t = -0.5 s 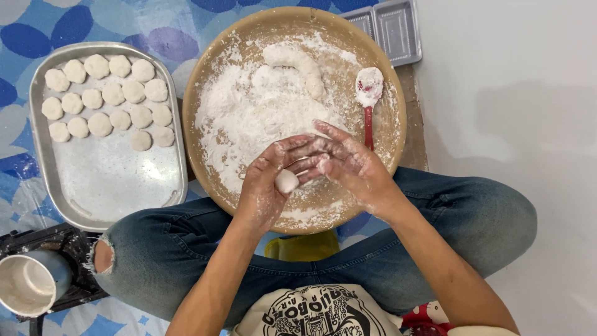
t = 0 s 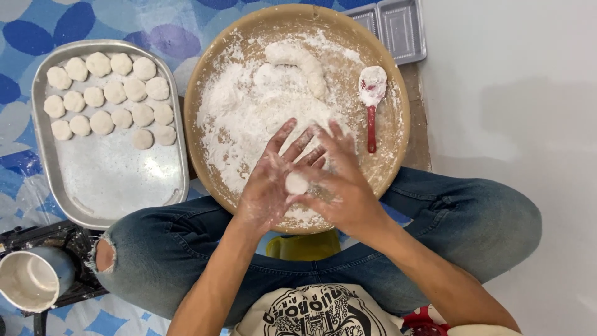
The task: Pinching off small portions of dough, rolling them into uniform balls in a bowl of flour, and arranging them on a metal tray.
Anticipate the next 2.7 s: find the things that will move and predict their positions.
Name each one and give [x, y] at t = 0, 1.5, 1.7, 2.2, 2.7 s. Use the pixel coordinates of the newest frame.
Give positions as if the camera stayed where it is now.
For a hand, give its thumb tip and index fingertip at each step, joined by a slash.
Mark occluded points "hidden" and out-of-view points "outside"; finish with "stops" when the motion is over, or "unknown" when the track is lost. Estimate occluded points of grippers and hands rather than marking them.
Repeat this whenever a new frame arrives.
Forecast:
small white dough ball: [297, 183] [311, 159] [299, 147] [306, 163] [305, 166]
left hand: [280, 147]/[291, 120] [308, 170]/[289, 135] [296, 159]/[282, 133] [303, 160]/[298, 145] [318, 181]/[298, 133]
right hand: [294, 198]/[287, 165] [320, 163]/[316, 138] [317, 159]/[316, 138] [301, 177]/[307, 138] [307, 168]/[305, 135]

